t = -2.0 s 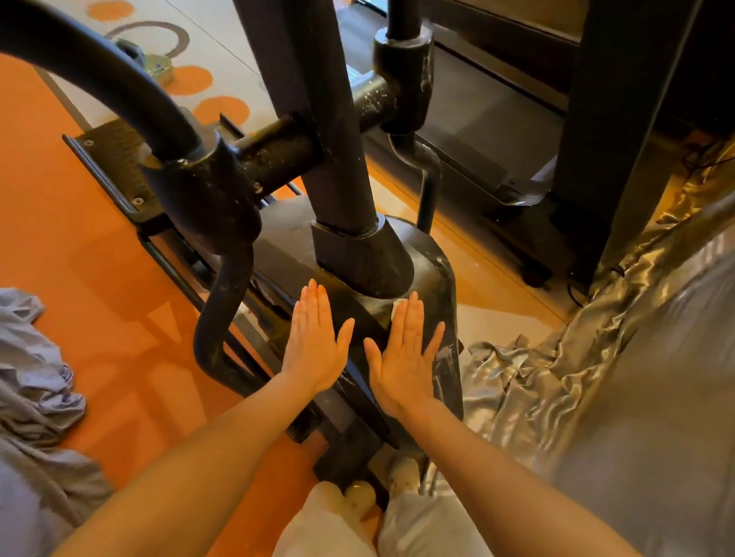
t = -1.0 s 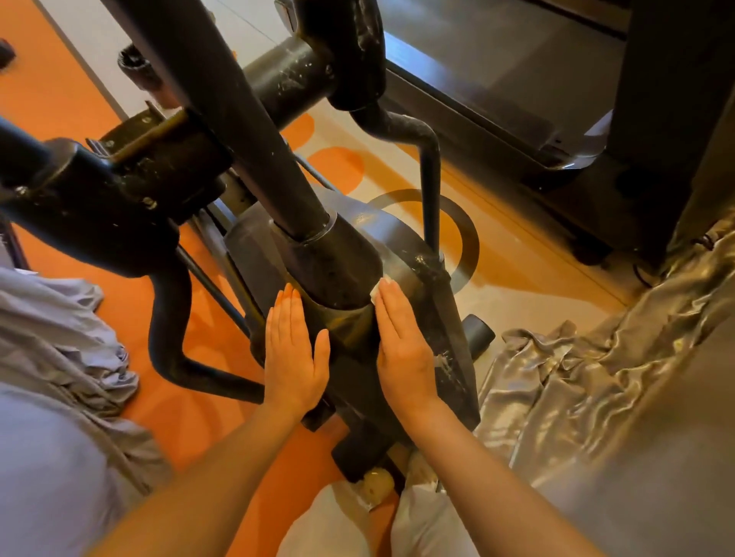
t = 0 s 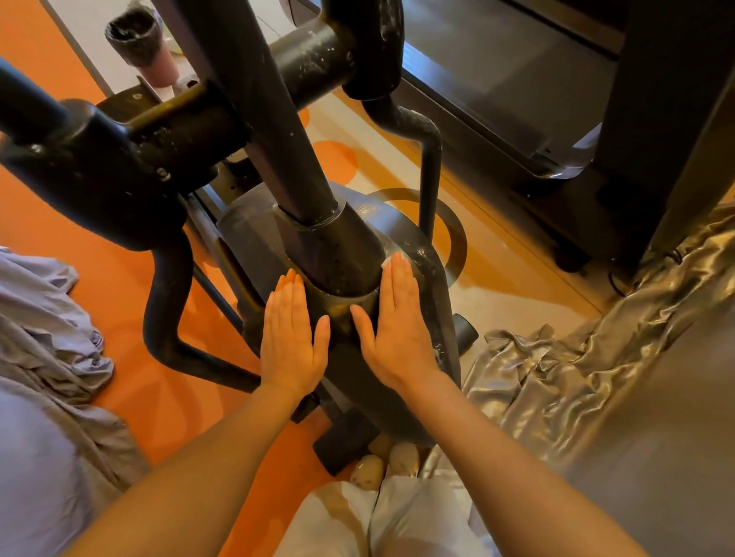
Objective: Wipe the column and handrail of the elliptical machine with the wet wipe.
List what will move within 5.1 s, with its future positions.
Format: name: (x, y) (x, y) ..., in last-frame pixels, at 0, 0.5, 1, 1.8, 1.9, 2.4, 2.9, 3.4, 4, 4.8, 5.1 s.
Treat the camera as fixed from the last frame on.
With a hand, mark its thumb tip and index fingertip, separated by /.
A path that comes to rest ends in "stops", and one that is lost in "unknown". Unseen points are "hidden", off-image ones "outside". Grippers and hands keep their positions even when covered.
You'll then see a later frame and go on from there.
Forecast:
white wet wipe: (388, 263) (389, 252) (387, 245) (394, 248) (390, 264) (393, 261) (397, 254) (385, 234) (421, 254) (418, 236) (413, 230)
right hand: (355, 301)/(391, 256) (364, 289)/(391, 246) (364, 283)/(389, 238) (373, 319)/(384, 255) (381, 330)/(384, 267) (379, 324)/(385, 265) (381, 314)/(386, 258) (395, 275)/(384, 232) (404, 302)/(414, 253) (399, 277)/(414, 235) (399, 266)/(407, 228)

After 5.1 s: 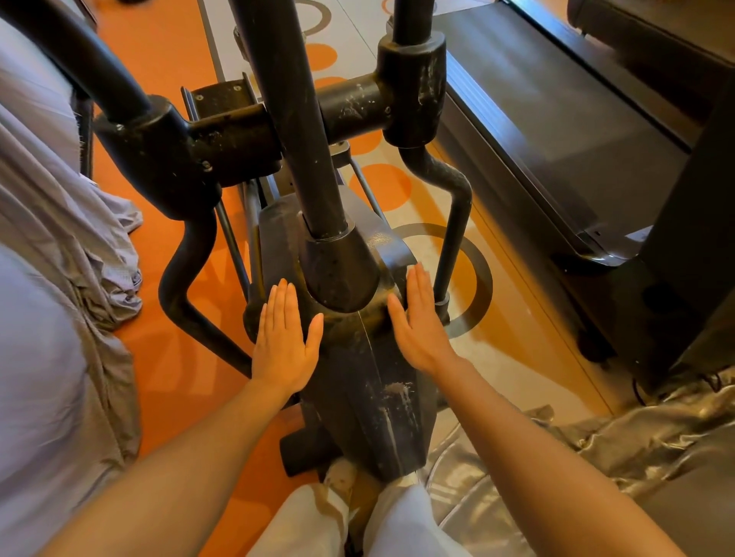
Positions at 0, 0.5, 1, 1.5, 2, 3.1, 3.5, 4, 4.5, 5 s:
white wet wipe: (411, 269) (417, 281) (419, 293) (404, 295) (404, 293) (383, 308) (356, 321) (346, 313) (366, 324) (353, 336)
left hand: (318, 312)/(289, 284) (318, 316)/(289, 284) (317, 316)/(289, 285) (318, 317)/(288, 284) (317, 322)/(290, 286) (319, 334)/(295, 293) (319, 334)/(304, 296) (315, 337)/(309, 298) (318, 342)/(312, 304) (319, 347)/(319, 312)
right hand: (387, 297)/(409, 266) (385, 315)/(415, 277) (383, 327)/(415, 291) (371, 333)/(404, 296) (366, 337)/(400, 298) (369, 352)/(376, 313) (355, 352)/(357, 319) (326, 357)/(340, 314) (338, 361)/(358, 321) (339, 365)/(348, 331)

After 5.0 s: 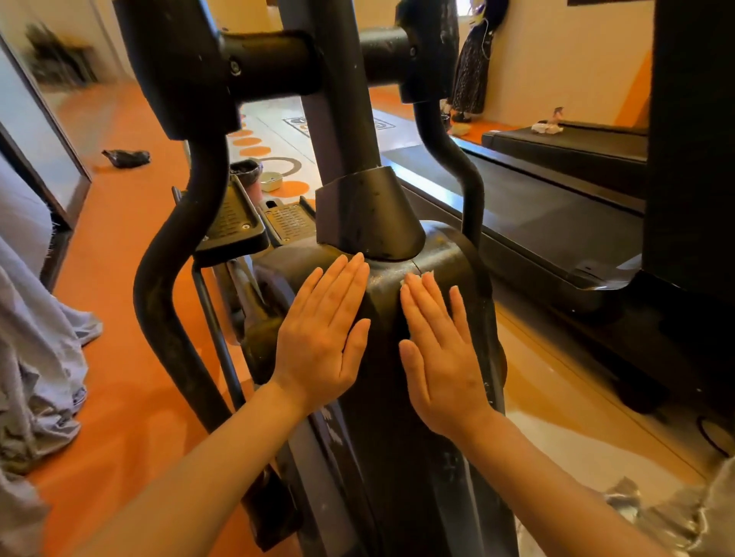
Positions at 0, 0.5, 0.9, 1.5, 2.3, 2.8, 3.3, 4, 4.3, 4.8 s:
white wet wipe: (413, 279) (404, 287) (432, 310) (419, 338) (433, 339) (444, 329) (446, 348) (418, 376) (421, 355) (419, 383)
left hand: (368, 309)/(362, 261) (364, 308)/(357, 256) (376, 325)/(357, 269) (393, 343)/(370, 284) (398, 348)/(373, 294) (394, 350)/(373, 298) (394, 352)/(374, 300) (387, 366)/(375, 318) (382, 371)/(372, 321) (385, 375)/(371, 326)
right hand: (402, 323)/(403, 282) (396, 330)/(408, 275) (403, 366)/(431, 297) (408, 395)/(426, 328) (408, 395)/(433, 328) (437, 370)/(453, 319) (432, 394)/(450, 341) (398, 426)/(409, 372) (399, 407)/(410, 353) (402, 436)/(420, 382)

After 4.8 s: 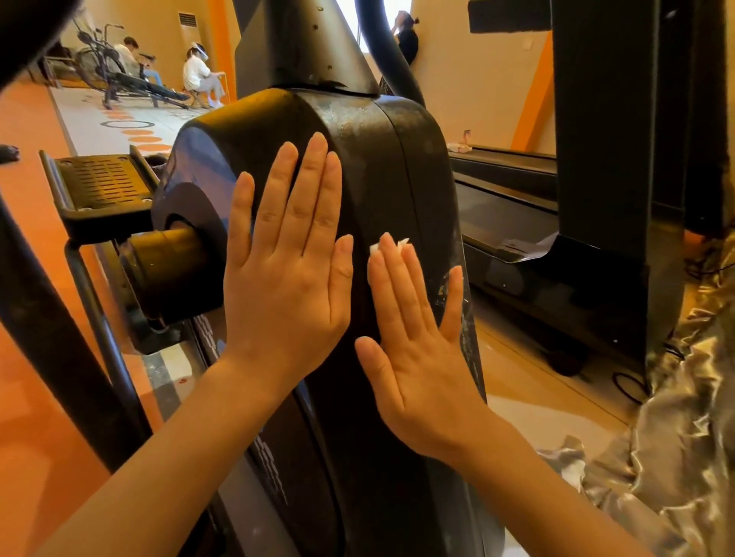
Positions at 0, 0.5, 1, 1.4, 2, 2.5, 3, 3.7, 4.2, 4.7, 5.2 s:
white wet wipe: (388, 246) (420, 275) (439, 270) (429, 300) (464, 281) (449, 267) (440, 267) (453, 245) (462, 278) (446, 337) (429, 372)
left hand: (343, 228)/(321, 153) (351, 236)/(323, 161) (354, 246)/(325, 176) (353, 245)/(326, 174) (349, 248)/(324, 176) (349, 248)/(325, 178) (348, 246)/(325, 177) (347, 247)/(325, 179) (351, 263)/(331, 198) (351, 286)/(335, 224) (352, 295)/(334, 235)
right hand: (369, 323)/(389, 248) (397, 337)/(421, 269) (384, 325)/(440, 265) (380, 363)/(429, 293) (440, 323)/(467, 273) (441, 314)/(453, 267) (439, 319)/(446, 272) (450, 280)/(461, 234) (451, 316)/(465, 269) (439, 388)/(448, 338) (423, 422)/(427, 376)

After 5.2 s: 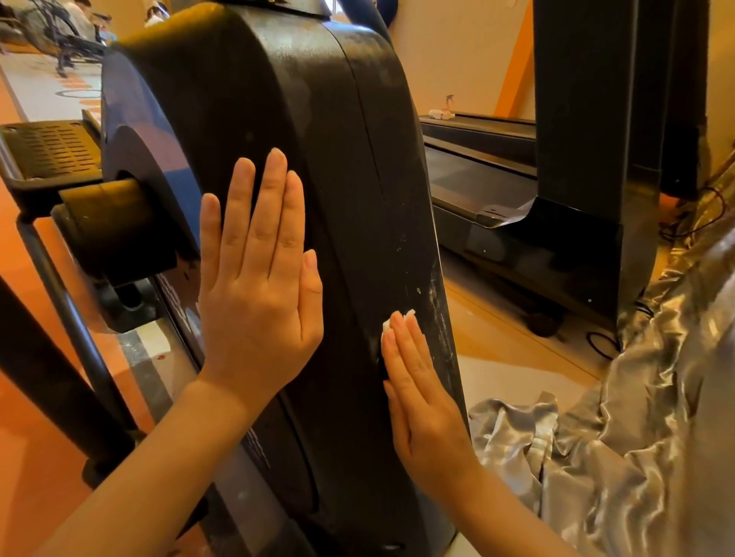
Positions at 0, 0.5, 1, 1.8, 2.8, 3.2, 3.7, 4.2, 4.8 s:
white wet wipe: (393, 323) (387, 322) (383, 316) (387, 366) (412, 348) (416, 357) (411, 347) (422, 321) (426, 290)
left hand: (303, 239)/(280, 173) (315, 266)/(294, 203) (319, 291)/(291, 233) (335, 333)/(303, 285) stops
right hand: (388, 372)/(391, 326) (382, 372)/(390, 326) (376, 371)/(385, 326) (386, 405)/(386, 364) (409, 387)/(413, 344) (415, 398)/(418, 353) (413, 382)/(415, 338) (423, 357)/(427, 316) (424, 323)/(431, 281)

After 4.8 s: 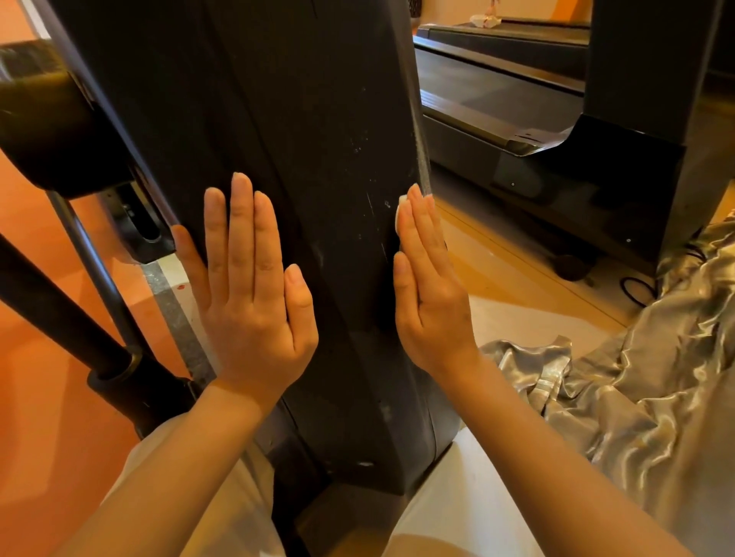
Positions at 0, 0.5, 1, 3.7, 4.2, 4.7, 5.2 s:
white wet wipe: (402, 207) (420, 265) (408, 313) (405, 341) (402, 332) (387, 315) (385, 322)
right hand: (397, 245)/(409, 197) (412, 306)/(427, 260) (410, 348)/(413, 312) (376, 395)/(397, 337) (363, 392)/(393, 324) (345, 381)/(380, 312) (341, 387)/(377, 317)

